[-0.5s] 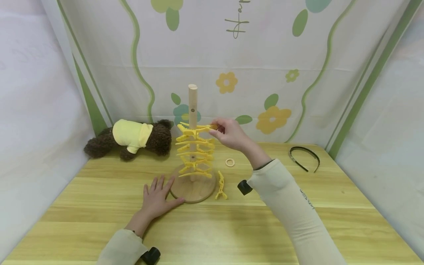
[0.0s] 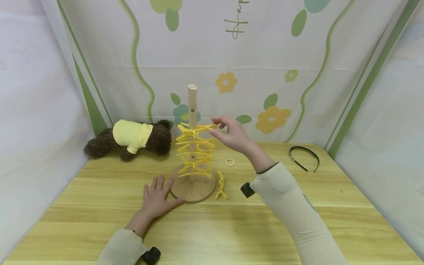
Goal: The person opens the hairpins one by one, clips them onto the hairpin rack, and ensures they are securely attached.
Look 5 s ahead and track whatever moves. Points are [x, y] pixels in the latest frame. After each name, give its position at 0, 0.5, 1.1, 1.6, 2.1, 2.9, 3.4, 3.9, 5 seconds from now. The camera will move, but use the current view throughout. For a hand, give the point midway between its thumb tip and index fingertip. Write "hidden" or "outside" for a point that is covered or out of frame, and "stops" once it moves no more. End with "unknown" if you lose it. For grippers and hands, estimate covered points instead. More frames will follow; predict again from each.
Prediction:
yellow hair clip: [221, 185] [221, 185] [221, 185] [221, 185] [221, 184] [229, 181] [230, 180] [234, 179] [261, 148]
right hand: [210, 126] [228, 148] [228, 180] [225, 188] [224, 194] [239, 186] [235, 189] [241, 188] [274, 154]

